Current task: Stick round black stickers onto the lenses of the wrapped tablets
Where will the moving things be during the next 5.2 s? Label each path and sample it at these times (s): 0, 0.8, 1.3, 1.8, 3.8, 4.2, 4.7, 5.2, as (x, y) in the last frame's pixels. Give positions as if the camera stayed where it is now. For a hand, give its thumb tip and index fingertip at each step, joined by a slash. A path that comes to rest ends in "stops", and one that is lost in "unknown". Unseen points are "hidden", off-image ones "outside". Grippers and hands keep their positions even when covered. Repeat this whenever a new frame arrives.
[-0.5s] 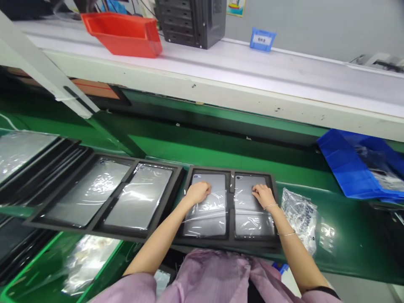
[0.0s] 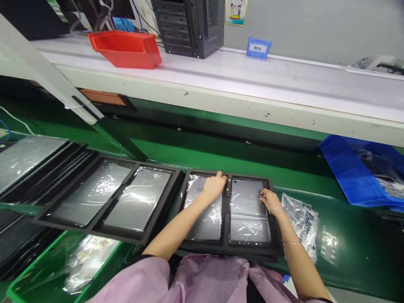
black foam tray: (226, 210) (226, 210) (226, 210) (226, 210) (102, 200) (107, 197) stops
grey wrapped tablet: (249, 210) (249, 210) (238, 205) (230, 205) (129, 206) (131, 201) stops
clear plastic wrapping film: hidden hidden hidden hidden (203, 206) (203, 206) (205, 210) (201, 224)
left hand: (224, 183)/(224, 181) (233, 204)/(231, 204) (229, 201)/(232, 200) (228, 200)/(231, 206) unknown
right hand: (262, 197)/(259, 195) (264, 207)/(265, 200) (253, 212)/(250, 209) (244, 213)/(239, 205) (151, 204)/(162, 204) (174, 215)/(174, 203) (260, 196)/(258, 199) (249, 186)/(250, 185)

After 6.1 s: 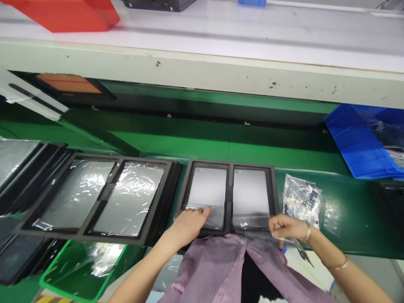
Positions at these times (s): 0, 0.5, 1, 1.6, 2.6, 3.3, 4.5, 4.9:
clear plastic wrapping film: (205, 216) (206, 198) (205, 196) (207, 196) (208, 214) (208, 207) (203, 201) (203, 201)
clear plastic wrapping film: (252, 225) (252, 224) (253, 205) (251, 209) stops
left hand: (194, 219)/(208, 213) (213, 202)/(225, 184) (245, 209)/(245, 208) (202, 200)/(200, 192) (192, 208)/(194, 211) (195, 210)/(200, 204) (244, 193)/(241, 183) (242, 194)/(241, 183)
right hand: (273, 237)/(275, 237) (268, 226)/(272, 225) (260, 188)/(261, 188) (236, 188)/(232, 184) (223, 189)/(224, 193) unknown

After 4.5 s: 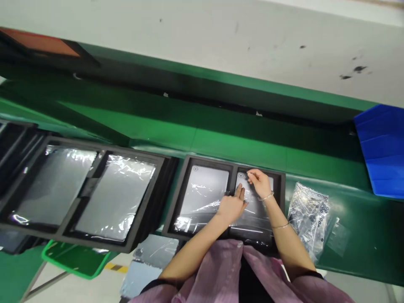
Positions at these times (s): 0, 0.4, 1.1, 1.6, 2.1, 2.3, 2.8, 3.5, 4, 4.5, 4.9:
left hand: (246, 204)/(243, 190) (243, 204)/(243, 189) (242, 204)/(244, 189) (241, 203)/(244, 189) (241, 203)/(245, 189) (241, 203)/(244, 189) (241, 203)/(243, 189) (201, 203)/(199, 190) stops
right hand: (248, 174)/(247, 174) (246, 171)/(247, 184) (246, 173)/(243, 176) (243, 177)/(239, 178) (243, 173)/(240, 177) (241, 174)/(239, 177) (242, 174)/(241, 177) (202, 170)/(203, 173) (196, 167)/(196, 172) (193, 169)/(195, 172) (217, 172)/(217, 172)

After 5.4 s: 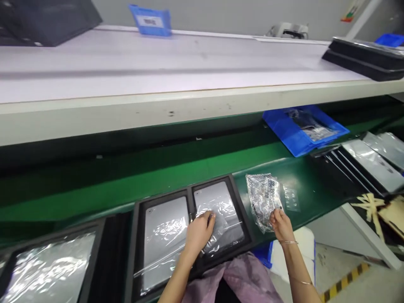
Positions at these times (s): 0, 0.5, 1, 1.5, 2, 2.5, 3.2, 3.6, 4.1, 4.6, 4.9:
clear sheets of round black stickers: (264, 200) (264, 200) (267, 201) (249, 212) (191, 222) (183, 233) (176, 235) (178, 232) (156, 236) (147, 243) (148, 240)
round black sticker: hidden hidden hidden hidden (213, 226) (196, 241) (189, 246) (191, 244) (202, 211) (198, 195) (199, 196)
left hand: (213, 216)/(213, 216) (229, 234)/(229, 243) (225, 228)/(231, 225) unknown
right hand: (276, 211)/(274, 216) (290, 212)/(290, 208) (283, 204)/(286, 208) (266, 214)/(262, 197) (213, 231)/(213, 226) (202, 242)/(198, 240) (194, 248)/(189, 250) (193, 244)/(191, 249) (203, 210)/(204, 213) (200, 195)/(200, 199) (202, 195)/(201, 198)

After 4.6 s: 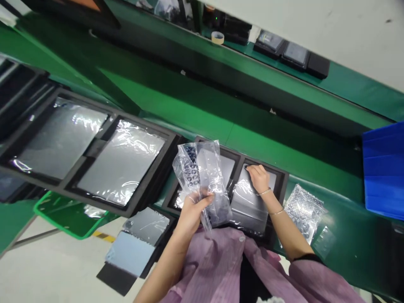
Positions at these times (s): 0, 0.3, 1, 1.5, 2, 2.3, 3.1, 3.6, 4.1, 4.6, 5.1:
clear sheets of round black stickers: (202, 181) (203, 178) (207, 176) (205, 190) (188, 210) (188, 205) (175, 193) (174, 191) (140, 187) (144, 180) (150, 178)
round black sticker: hidden hidden hidden hidden hidden hidden (185, 205) (185, 203) (207, 168) (199, 153) (199, 152)
left hand: (213, 197)/(209, 195) (214, 195)/(210, 192) (217, 193)/(214, 191) (215, 200)/(215, 197) (202, 226)/(209, 214) (200, 217)/(203, 205) (192, 209)/(197, 216) (190, 209)/(192, 217) (156, 194)/(160, 193) (154, 192)/(158, 193) (157, 190)/(162, 189)
right hand: (248, 169)/(244, 170) (248, 169)/(244, 170) (249, 171)/(245, 168) (249, 171)/(243, 169) (210, 216)/(201, 214) (206, 213)/(196, 209) (198, 205)/(189, 203) (196, 199)/(194, 202) (210, 166)/(210, 168) (204, 154)/(203, 157) (204, 154)/(203, 156)

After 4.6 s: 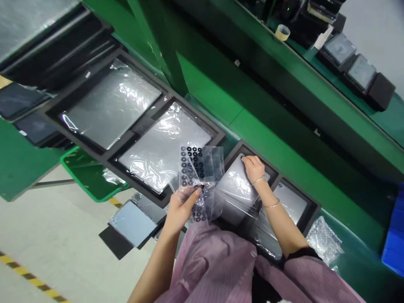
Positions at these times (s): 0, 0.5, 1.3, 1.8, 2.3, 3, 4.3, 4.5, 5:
clear sheets of round black stickers: (198, 178) (202, 177) (204, 180) (247, 204) (343, 272) (336, 273) stops
small clear sticker sheet: hidden hidden hidden hidden (278, 239) (281, 255) (304, 237) (290, 237) (284, 229)
round black sticker: (242, 157) (242, 157) (241, 156) (246, 160) (251, 164) stops
left hand: (200, 190)/(201, 191) (203, 188)/(204, 187) (209, 190)/(209, 190) (244, 221)/(239, 211) (285, 242)/(277, 207) (291, 247)/(284, 247) (301, 264)/(295, 258) (298, 261)/(295, 262) (291, 249)/(288, 242)
right hand: (244, 159)/(240, 160) (244, 159)/(240, 160) (244, 165)/(239, 158) (276, 204)/(257, 188) (342, 277)/(342, 268) (293, 254)/(286, 242) (301, 259)/(299, 246) (302, 260)/(297, 249) (294, 246)/(288, 241)

